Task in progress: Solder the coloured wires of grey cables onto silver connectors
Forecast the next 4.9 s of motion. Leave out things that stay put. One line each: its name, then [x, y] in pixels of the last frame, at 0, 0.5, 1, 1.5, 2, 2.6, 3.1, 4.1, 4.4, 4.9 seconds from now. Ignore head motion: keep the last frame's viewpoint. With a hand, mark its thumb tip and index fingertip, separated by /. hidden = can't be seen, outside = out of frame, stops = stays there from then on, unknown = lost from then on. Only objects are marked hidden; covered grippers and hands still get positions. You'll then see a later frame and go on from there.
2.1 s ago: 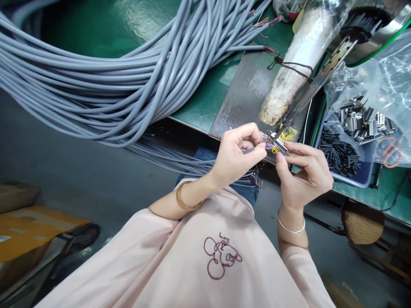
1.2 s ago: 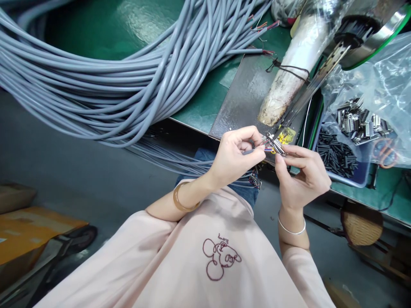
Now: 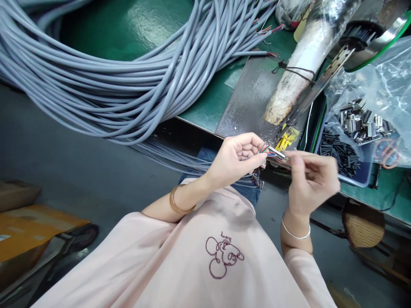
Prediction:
silver multi-pin connector: [276, 153] [274, 157] [274, 150] [277, 142] [279, 140] [276, 143] [278, 139] [275, 154] [275, 156] [265, 151]
grey cable with coloured wires: [259, 155] [257, 159] [257, 155] [259, 148] [259, 146] [258, 149] [258, 146] [257, 159] [259, 158] [254, 158]
left hand: [271, 157]/[265, 154] [271, 161]/[261, 157] [269, 154]/[260, 155] [270, 147]/[260, 148] [272, 146]/[263, 146] [272, 149]/[262, 150] [271, 144]/[264, 147] [274, 162]/[272, 154] [274, 162]/[266, 155] [269, 161]/[261, 160]
right hand: [297, 157]/[298, 160] [280, 164]/[284, 165] [280, 161]/[284, 162] [279, 153]/[280, 157] [278, 152]/[280, 156] [281, 153]/[284, 157] [277, 148]/[281, 155] [277, 154]/[281, 159] [330, 175]/[346, 171] [281, 159]/[285, 161]

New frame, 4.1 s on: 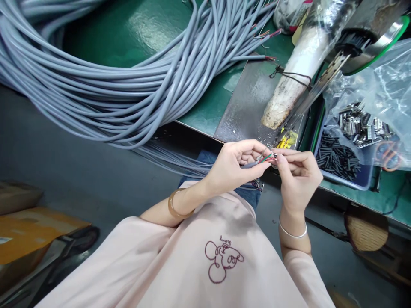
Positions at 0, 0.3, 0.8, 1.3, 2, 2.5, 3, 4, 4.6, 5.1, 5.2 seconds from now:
silver multi-pin connector: [274, 157] [274, 159] [264, 155] [265, 155] [267, 160] [265, 156] [265, 157] [264, 159] [263, 158] [267, 158] [267, 154]
left hand: [273, 166]/[271, 158] [272, 166]/[265, 159] [267, 165]/[259, 164] [267, 162]/[264, 158] [270, 168]/[264, 165] [268, 163]/[261, 158] [268, 164]/[260, 159] [267, 169]/[260, 166] [265, 169]/[258, 167] [267, 166]/[260, 165] [268, 164]/[261, 163]
right hand: [275, 157]/[280, 163] [328, 179]/[344, 176] [280, 163]/[284, 164] [271, 170]/[276, 172] [271, 171]/[275, 175] [270, 173]/[271, 173] [271, 173]/[272, 174] [271, 166]/[274, 170] [285, 169]/[287, 170] [275, 167]/[280, 170] [273, 165]/[276, 167]

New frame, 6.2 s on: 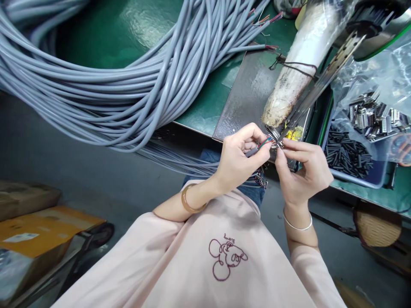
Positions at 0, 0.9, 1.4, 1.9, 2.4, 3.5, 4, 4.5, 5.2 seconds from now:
silver multi-pin connector: [274, 137] [274, 143] [274, 138] [278, 139] [278, 138] [272, 156] [264, 155] [264, 151] [273, 142]
grey cable with coloured wires: [256, 149] [258, 150] [259, 148] [259, 149] [259, 148] [256, 161] [254, 162] [253, 160] [258, 152]
left hand: [273, 144]/[263, 149] [273, 149]/[260, 150] [274, 148]/[264, 149] [275, 149]/[267, 148] [274, 149]/[266, 149] [264, 167]/[266, 159] [262, 162]/[261, 161] [265, 161]/[257, 160] [270, 152]/[261, 153]

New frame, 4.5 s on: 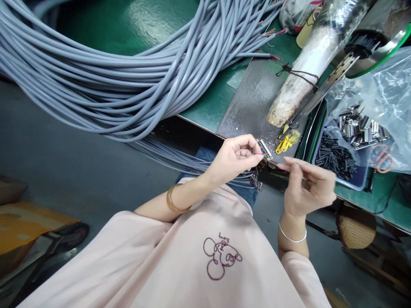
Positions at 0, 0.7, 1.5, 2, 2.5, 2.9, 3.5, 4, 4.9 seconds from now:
silver multi-pin connector: [265, 150] [274, 142] [280, 139] [278, 147] [272, 157] [268, 164] [270, 162] [273, 150] [280, 140]
grey cable with coloured wires: [254, 157] [260, 150] [263, 146] [261, 153] [256, 161] [256, 166] [258, 163] [259, 155] [264, 144]
left hand: [266, 158]/[258, 157] [271, 151]/[263, 151] [277, 145]/[267, 145] [273, 155]/[268, 153] [260, 167]/[262, 159] [268, 174]/[262, 169] [272, 167]/[264, 164] [269, 156]/[260, 155] [275, 146]/[265, 144]
right hand: [291, 166]/[299, 162] [276, 156]/[278, 158] [281, 154]/[282, 157] [280, 159]/[282, 163] [296, 180]/[293, 172] [271, 170]/[268, 160] [275, 169]/[272, 161] [276, 164]/[282, 165] [280, 158]/[283, 163]

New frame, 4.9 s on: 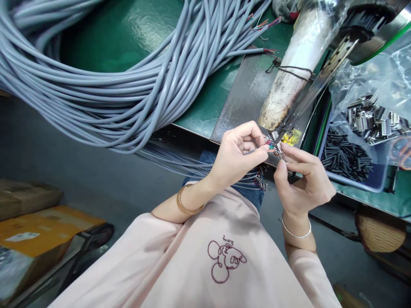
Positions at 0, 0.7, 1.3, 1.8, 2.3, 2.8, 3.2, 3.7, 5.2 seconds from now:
silver multi-pin connector: [275, 143] [277, 160] [279, 169] [277, 164] [278, 171] [278, 180] [277, 179] [278, 175] [275, 169]
grey cable with coloured wires: [258, 149] [258, 163] [257, 170] [256, 172] [257, 172] [257, 175] [256, 175] [257, 175] [252, 176]
left hand: [270, 149]/[259, 149] [272, 166]/[265, 166] [268, 176]/[264, 171] [265, 179]/[267, 181] [267, 171]/[261, 168] [268, 175]/[260, 171] [266, 175]/[259, 170] [267, 178]/[261, 172] [260, 175]/[256, 171]
right hand: [278, 162]/[280, 168] [280, 160]/[282, 163] [285, 176]/[293, 183] [285, 172]/[293, 181] [288, 178]/[295, 182] [280, 171]/[288, 178] [279, 169]/[286, 176] [281, 173]/[286, 181] [277, 177]/[283, 182]

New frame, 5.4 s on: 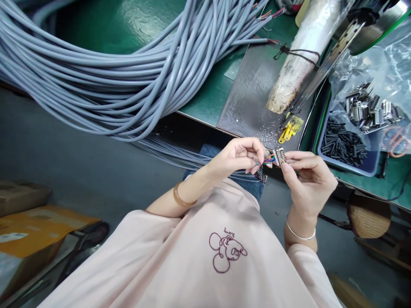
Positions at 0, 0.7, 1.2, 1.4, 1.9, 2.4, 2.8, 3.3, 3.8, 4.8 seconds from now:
silver multi-pin connector: [280, 157] [279, 159] [280, 156] [276, 157] [277, 151] [275, 139] [279, 130] [280, 127] stops
grey cable with coloured wires: [259, 163] [259, 162] [261, 162] [260, 157] [261, 153] [258, 146] [260, 136] [259, 134] stops
left hand: [262, 167]/[259, 162] [258, 171]/[264, 171] [268, 168]/[267, 164] [270, 158]/[265, 158] [272, 152]/[264, 153] [273, 147]/[266, 148] [270, 138]/[270, 141] [273, 134]/[273, 139] [272, 136]/[270, 141] [272, 133]/[274, 137]
right hand: [280, 164]/[287, 169] [280, 165]/[285, 172] [280, 164]/[287, 169] [300, 160]/[302, 157] [318, 163]/[322, 156] [278, 152]/[282, 154] [281, 145]/[284, 148] [283, 141]/[283, 144] stops

